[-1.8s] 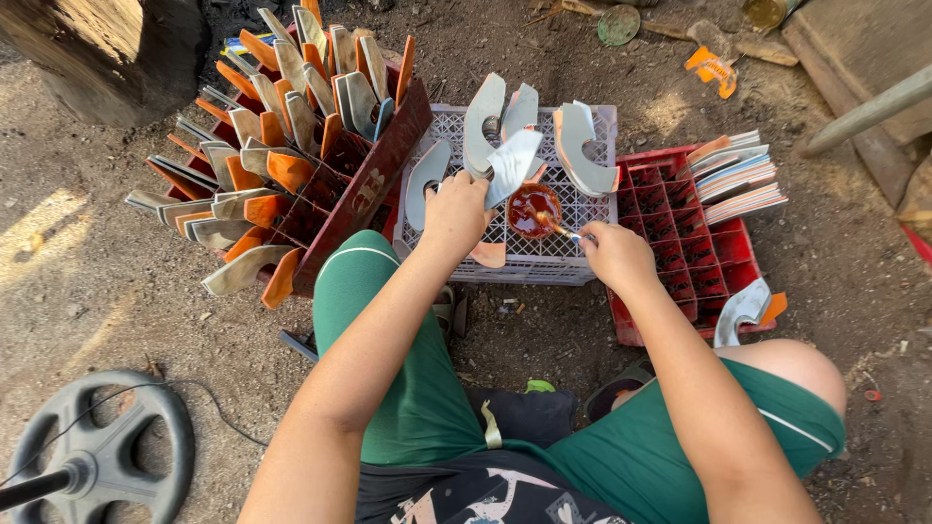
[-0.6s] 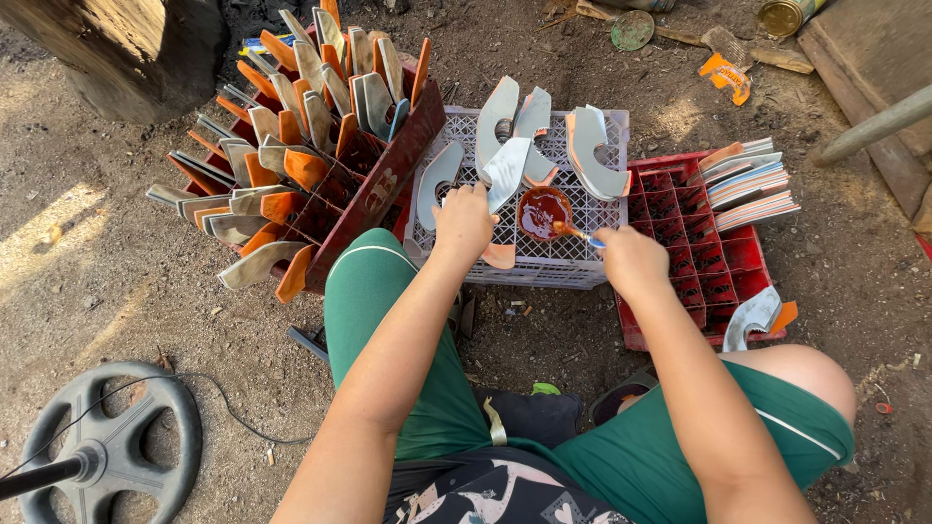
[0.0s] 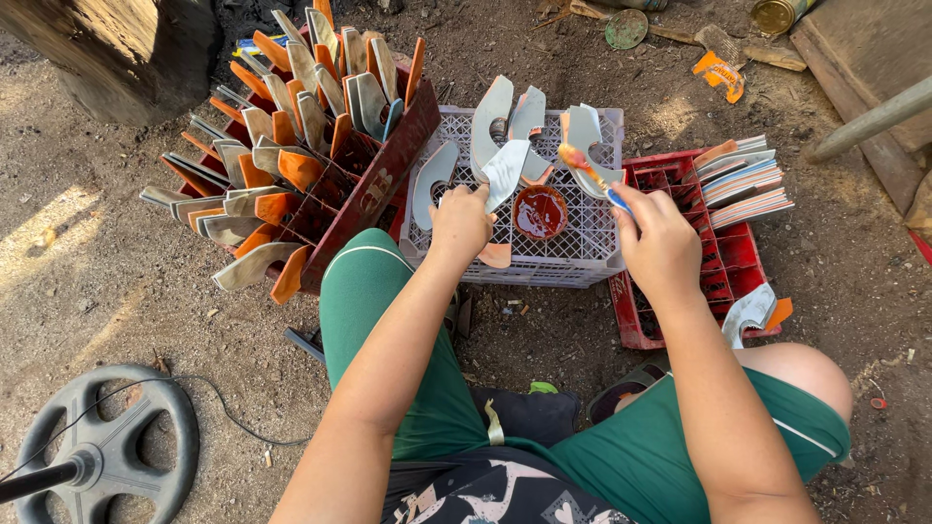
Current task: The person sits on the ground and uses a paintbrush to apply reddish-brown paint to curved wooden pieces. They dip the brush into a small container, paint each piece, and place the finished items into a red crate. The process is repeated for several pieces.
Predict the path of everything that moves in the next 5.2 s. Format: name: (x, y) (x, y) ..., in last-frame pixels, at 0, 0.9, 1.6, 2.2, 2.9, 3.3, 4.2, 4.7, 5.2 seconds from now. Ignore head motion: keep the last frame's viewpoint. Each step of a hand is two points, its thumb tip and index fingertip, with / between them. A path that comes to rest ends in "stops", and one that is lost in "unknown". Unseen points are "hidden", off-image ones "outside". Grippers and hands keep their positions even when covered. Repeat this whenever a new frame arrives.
curved gray cutout piece: (499, 176) (526, 193) (535, 199) (530, 194) (533, 199) (528, 192) (543, 205) (538, 195) (526, 191)
small blue-handled brush: (597, 179) (572, 199) (558, 212) (554, 221) (610, 195) (583, 202) (593, 197) (560, 213) (584, 213)
left hand: (492, 220)/(484, 187) (498, 220)/(507, 199) (509, 233)/(518, 205) (505, 221)/(514, 195) (514, 232)/(515, 197) (508, 225)/(504, 183) (521, 234)/(522, 194) (521, 231)/(522, 197) (523, 221)/(514, 193)
right hand: (615, 213)/(617, 188) (581, 228)/(578, 213) (580, 228)/(575, 212) (578, 235)/(574, 220) (622, 217)/(616, 205) (601, 233)/(594, 215) (590, 224)/(594, 210) (584, 233)/(582, 222) (607, 232)/(595, 223)

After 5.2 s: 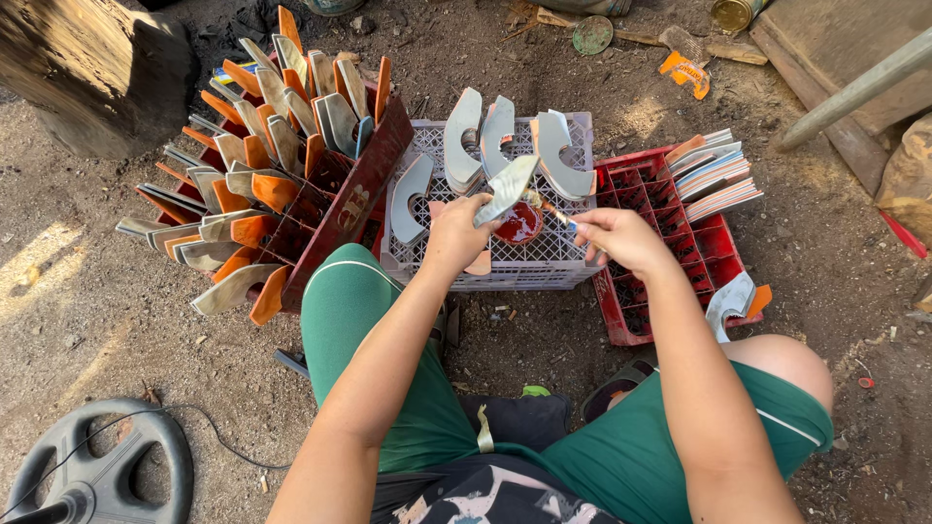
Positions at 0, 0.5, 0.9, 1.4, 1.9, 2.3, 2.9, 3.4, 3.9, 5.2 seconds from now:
curved gray cutout piece: (499, 196) (490, 214) (495, 212) (498, 212) (505, 215) (513, 216) (495, 205) (491, 210) (500, 219) (493, 222)
small blue-handled brush: (558, 214) (531, 210) (559, 201) (530, 216) (567, 193) (569, 205) (565, 201) (547, 218) (554, 207) (544, 217)
left hand: (499, 226)/(488, 199) (472, 212)/(496, 216) (475, 213)/(500, 222) (478, 215)/(499, 223) (484, 217)/(512, 219) (491, 220)/(522, 226) (475, 210)/(509, 211) (469, 210)/(503, 212) (479, 218)/(509, 224) (478, 219)/(505, 228)
right hand: (581, 230)/(570, 223) (545, 226)/(546, 211) (557, 220)/(557, 206) (550, 230)/(548, 217) (570, 215)/(572, 200) (571, 222)/(566, 214) (569, 222)/(571, 207) (558, 233)/(558, 218) (559, 226)/(558, 214) (555, 235)/(554, 219)

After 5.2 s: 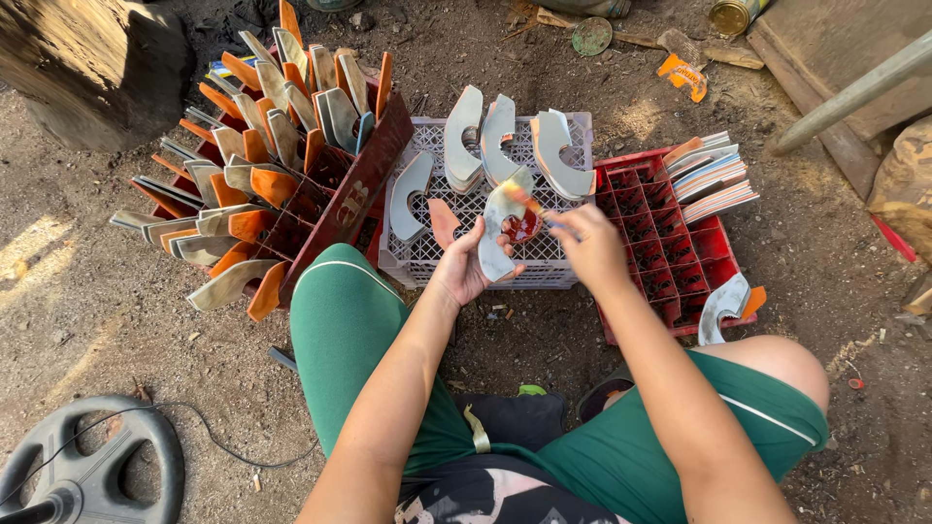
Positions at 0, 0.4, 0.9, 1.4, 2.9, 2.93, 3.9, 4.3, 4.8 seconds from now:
curved gray cutout piece: (494, 218) (494, 220) (499, 216) (495, 213) (504, 213) (504, 211) (536, 228) (528, 230) (497, 201)
small blue-handled brush: (545, 214) (529, 228) (564, 201) (560, 200) (588, 192) (595, 183) (593, 183) (581, 175) (545, 226)
left hand: (478, 214)/(505, 224) (476, 214)/(502, 222) (481, 215)/(510, 223) (476, 212)/(507, 218) (482, 215)/(513, 224) (481, 215)/(512, 222) (504, 244)/(538, 200) (491, 240)/(510, 217) (469, 236)/(467, 220)
right hand: (556, 232)/(555, 216) (550, 238)/(549, 223) (566, 222)/(566, 209) (571, 225)/(572, 211) (587, 206)/(591, 199) (593, 206)/(598, 197) (577, 221)/(574, 218) (579, 203)/(570, 217) (557, 236)/(555, 228)

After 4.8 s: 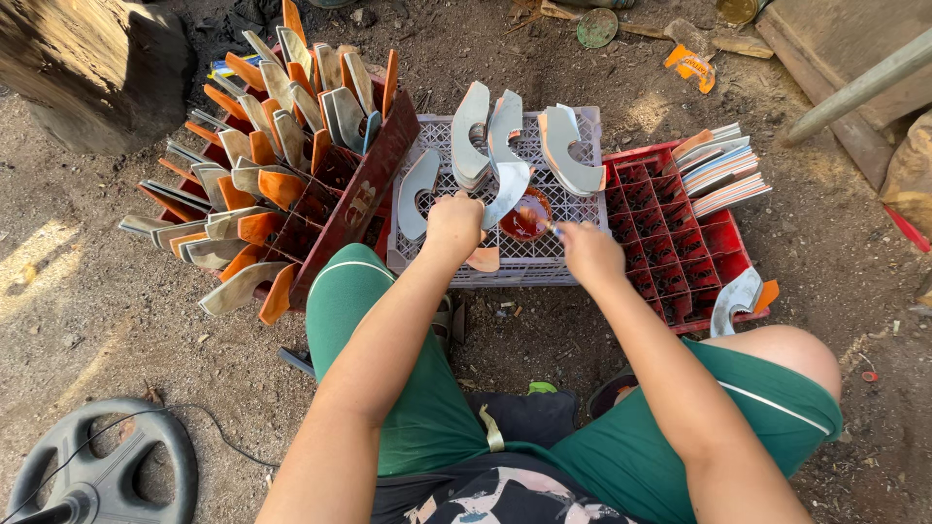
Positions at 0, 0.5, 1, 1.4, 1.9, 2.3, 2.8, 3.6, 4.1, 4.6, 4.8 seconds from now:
curved gray cutout piece: (502, 199) (511, 198) (516, 191) (490, 177) (497, 185) (500, 188) (520, 194) (523, 209) (526, 209) (515, 200) (523, 200)
small blue-handled brush: (550, 224) (549, 211) (565, 217) (567, 185) (592, 241) (576, 182) (529, 225) (551, 207) (561, 205) (554, 213) (600, 183)
left hand: (474, 234)/(472, 219) (479, 217)/(481, 211) (479, 216)/(483, 210) (460, 205)/(459, 199) (464, 211)/(464, 205) (470, 210)/(471, 205) (485, 232)/(493, 202) (486, 235)/(500, 208) (487, 235)/(502, 208) (481, 230)/(494, 197) (481, 229)/(495, 198)
right hand: (563, 234)/(561, 226) (558, 229)/(555, 219) (577, 228)/(575, 219) (588, 210)/(585, 195) (603, 242)/(604, 237) (592, 205)/(591, 187) (566, 231)/(557, 220) (574, 221)/(570, 209) (580, 220)/(580, 208) (573, 226)/(568, 213) (606, 201)/(606, 186)

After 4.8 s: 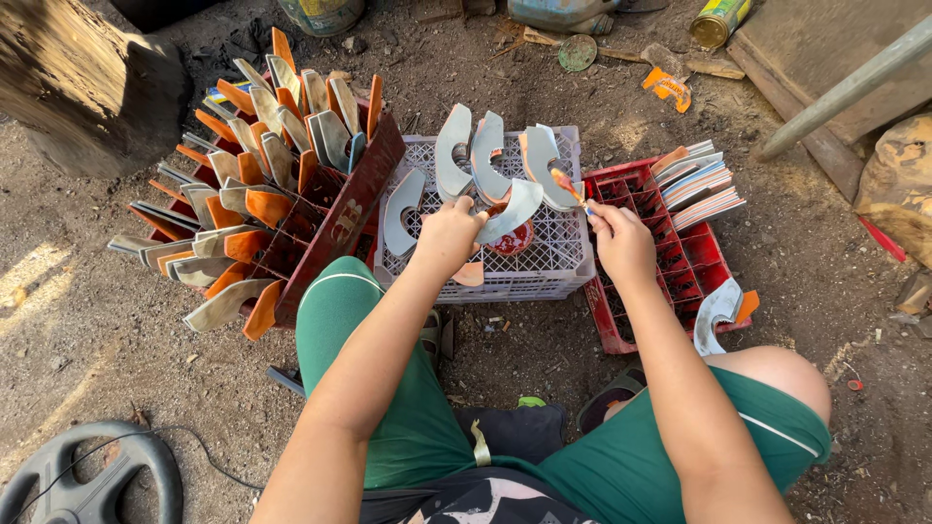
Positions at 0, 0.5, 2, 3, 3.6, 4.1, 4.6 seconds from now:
curved gray cutout piece: (508, 218) (505, 212) (480, 237) (489, 243) (493, 243) (478, 238) (481, 238)
small blue-handled brush: (581, 201) (524, 238) (536, 220) (540, 225) (543, 219) (543, 241) (550, 243)
left hand: (469, 248)/(482, 217) (471, 248)/(477, 221) (465, 234)/(493, 234) (475, 239)/(503, 243) (479, 243)/(507, 245) (464, 238)/(491, 237) (471, 236)/(495, 234)
right hand: (588, 218)/(587, 204) (549, 248)/(539, 238) (553, 236)/(547, 221) (558, 237)/(554, 226) (556, 233)/(553, 220) (557, 248)/(559, 243) (563, 248)/(561, 251)

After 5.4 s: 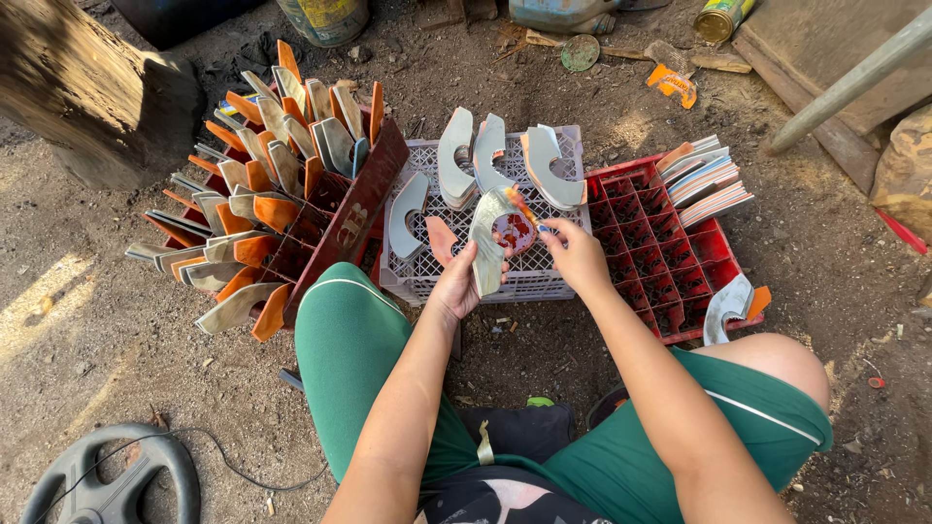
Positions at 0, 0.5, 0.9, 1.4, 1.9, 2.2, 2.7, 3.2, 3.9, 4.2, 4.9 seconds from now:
small blue-handled brush: (534, 220) (523, 223) (530, 221) (559, 214) (512, 239) (516, 242) (554, 217) (537, 240) (535, 221) (542, 218) (536, 227)
right hand: (542, 238)/(543, 225) (539, 237)/(539, 226) (545, 234)/(545, 221) (566, 226)/(565, 217) (543, 236)/(536, 225) (550, 234)/(545, 225) (562, 231)/(558, 221) (548, 244)/(550, 238) (543, 241)/(542, 229) (542, 239)/(543, 230) (552, 241)/(550, 237)

